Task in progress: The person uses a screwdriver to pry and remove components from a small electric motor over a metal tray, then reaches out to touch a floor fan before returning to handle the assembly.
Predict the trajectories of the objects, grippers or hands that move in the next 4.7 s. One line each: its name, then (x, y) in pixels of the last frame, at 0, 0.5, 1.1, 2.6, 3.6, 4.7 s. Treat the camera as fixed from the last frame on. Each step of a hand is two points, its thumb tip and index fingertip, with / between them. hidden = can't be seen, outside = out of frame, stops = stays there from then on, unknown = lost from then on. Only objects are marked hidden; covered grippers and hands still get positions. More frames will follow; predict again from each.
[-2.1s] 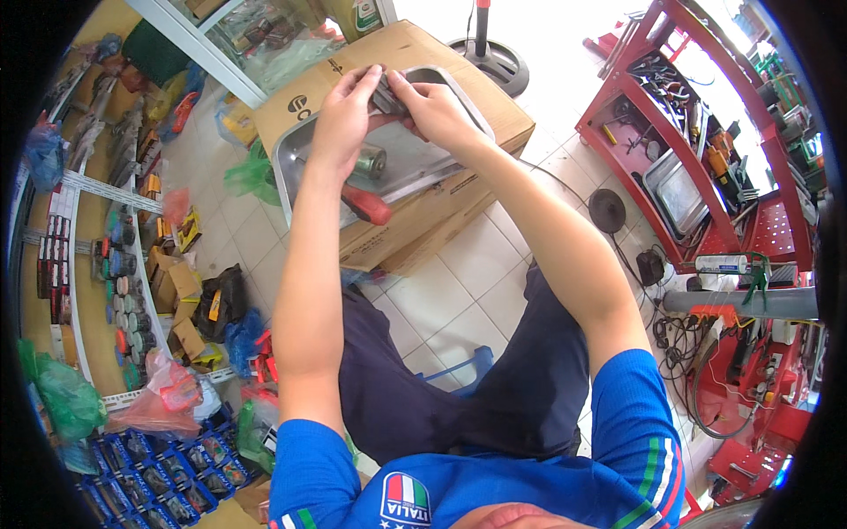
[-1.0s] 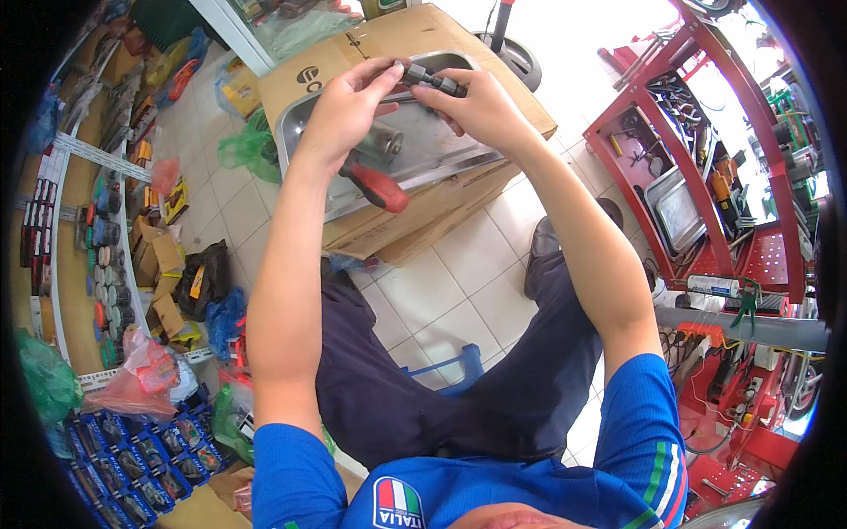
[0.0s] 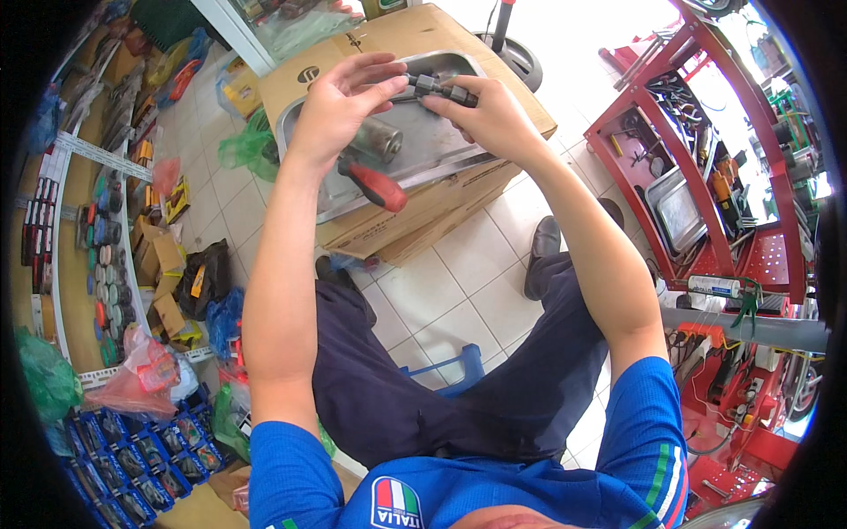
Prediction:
dark metal puller assembly with screws: (438, 89) (428, 92) (428, 92) (434, 90) (426, 96) (422, 99)
left hand: (397, 75)/(395, 59) (392, 74)/(388, 68) (395, 70)/(394, 68) (396, 77)/(394, 61) (392, 76)/(390, 68) (389, 74)/(387, 77)

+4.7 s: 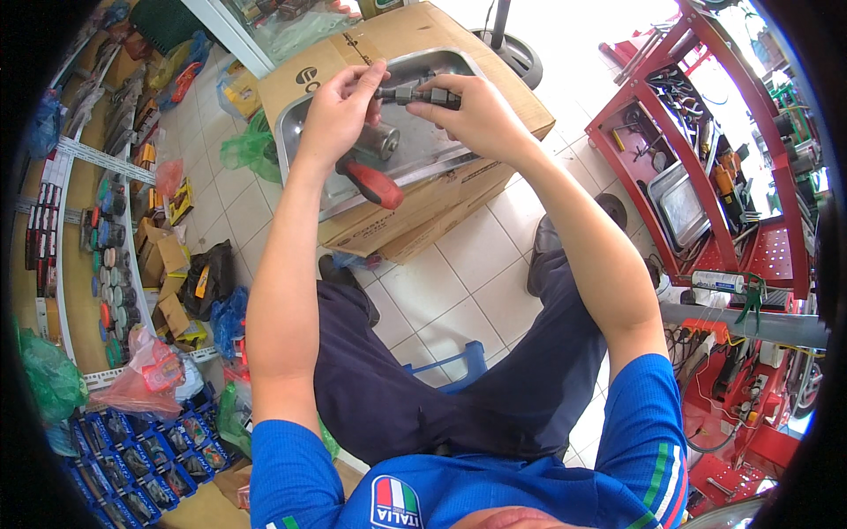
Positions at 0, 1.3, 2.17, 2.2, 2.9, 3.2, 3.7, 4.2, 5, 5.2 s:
left hand: (385, 73)/(384, 76) (404, 89)/(404, 80) (391, 77)/(395, 75) (391, 77)/(395, 75) (393, 77)/(398, 78) (391, 77)/(393, 77) (388, 77)/(390, 74) stops
right hand: (411, 111)/(423, 97) (436, 63)/(450, 102) (437, 62)/(442, 90) (437, 62)/(443, 91) (434, 72)/(442, 96) (432, 76)/(439, 81) (436, 70)/(439, 79) (433, 79)/(438, 75) (435, 74)/(439, 82) (433, 80)/(437, 84)

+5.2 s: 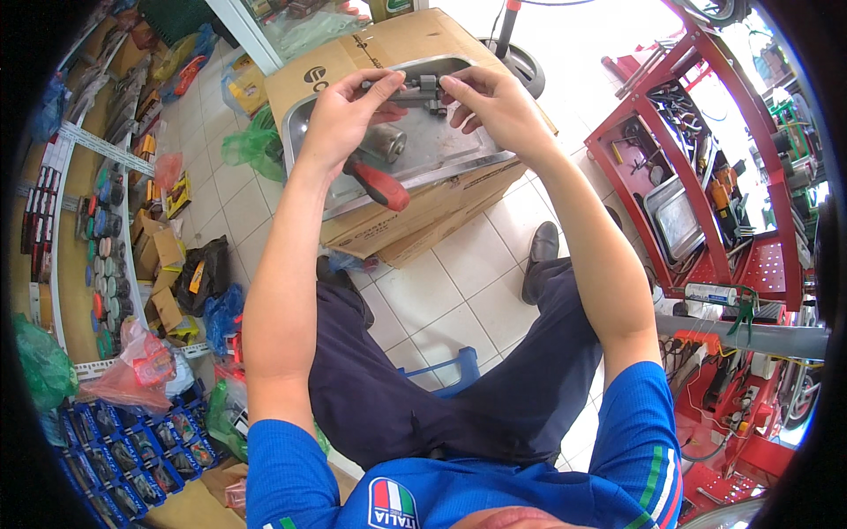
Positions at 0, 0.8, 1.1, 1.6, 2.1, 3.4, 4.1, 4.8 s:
dark metal puller assembly with screws: (416, 90) (420, 90) (426, 96) (436, 82) (424, 89) stops
left hand: (396, 76)/(399, 76) (402, 79)/(402, 76) (409, 86)/(410, 79) (396, 79)/(395, 61) (379, 72)/(393, 68) (392, 74)/(395, 83) (392, 78)/(393, 85) (395, 80)/(394, 92)
right hand: (442, 86)/(445, 91) (440, 96)/(451, 80) (431, 100)/(433, 84) (449, 80)/(445, 72) (435, 91)/(432, 81) (439, 87)/(438, 78) stops

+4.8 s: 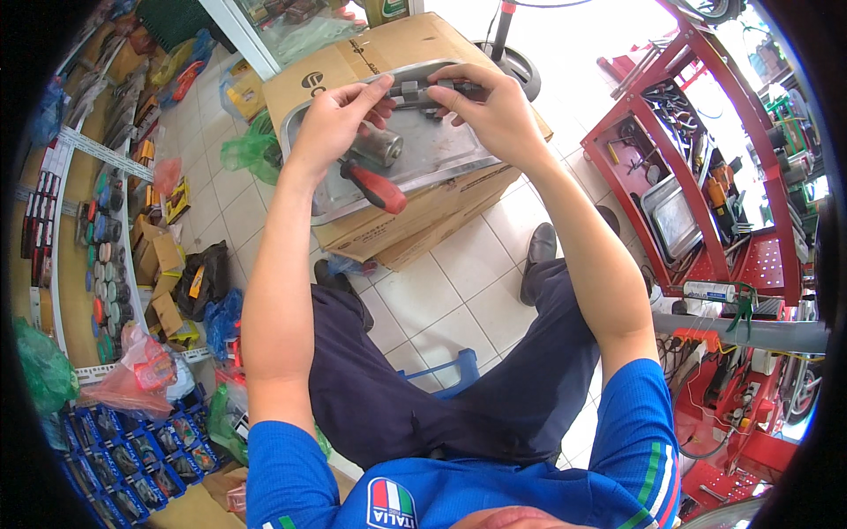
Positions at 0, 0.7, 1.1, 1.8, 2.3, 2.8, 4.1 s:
left hand: (390, 85)/(390, 97) (392, 81)/(391, 93) (394, 79)/(395, 95) (392, 81)/(392, 98) (393, 88)/(395, 90) (391, 86)/(389, 88) (373, 74)/(377, 72)

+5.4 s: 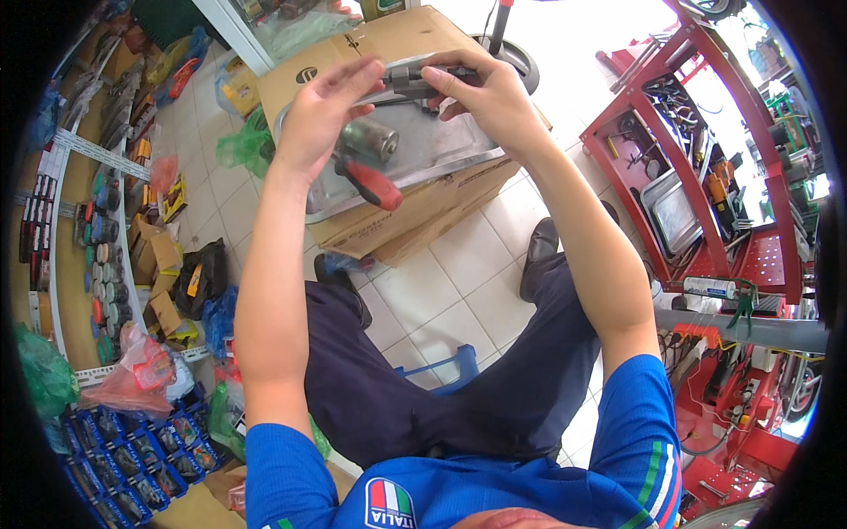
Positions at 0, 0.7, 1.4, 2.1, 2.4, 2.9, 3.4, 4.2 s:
left hand: (374, 73)/(378, 60) (402, 87)/(406, 74) (396, 82)/(402, 71) (394, 84)/(400, 70) (397, 79)/(402, 67) (399, 82)/(403, 67) (398, 80)/(404, 69) (391, 79)/(398, 69)
right hand: (427, 73)/(423, 67) (425, 79)/(422, 72) (451, 74)/(449, 79) (455, 55)/(451, 88) (457, 61)/(450, 78) (454, 64)/(454, 78) (456, 69)/(454, 77) (444, 66)/(445, 90)

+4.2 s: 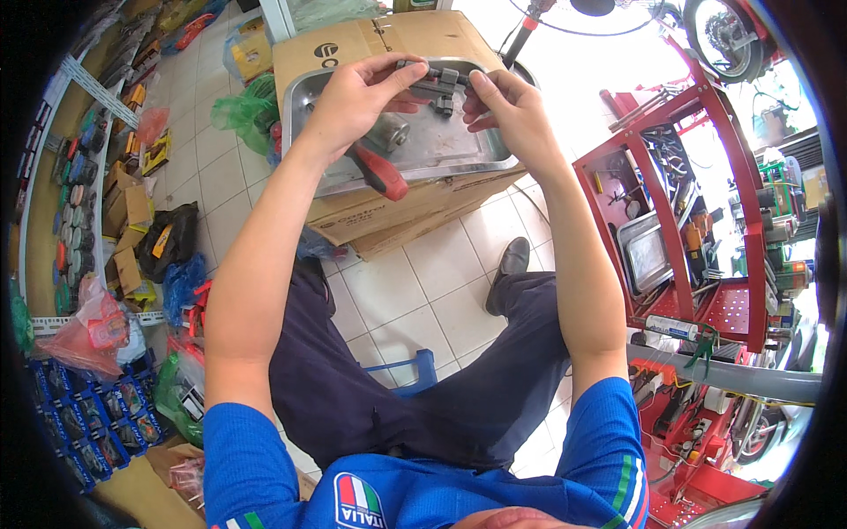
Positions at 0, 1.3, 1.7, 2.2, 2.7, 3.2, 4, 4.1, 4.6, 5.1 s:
dark metal puller assembly with screws: (438, 79) (439, 76) (441, 75) (440, 75) (444, 75) (441, 77) (453, 77) (451, 75) (448, 79) (456, 79)
right hand: (474, 72)/(467, 95) (473, 72)/(467, 80) (481, 72)/(470, 80) (485, 69)/(477, 72) (477, 80)/(477, 76) (468, 83)/(473, 73) (466, 75)/(464, 70) (462, 72)/(458, 67) (461, 77)/(458, 73) (468, 77)/(464, 72)

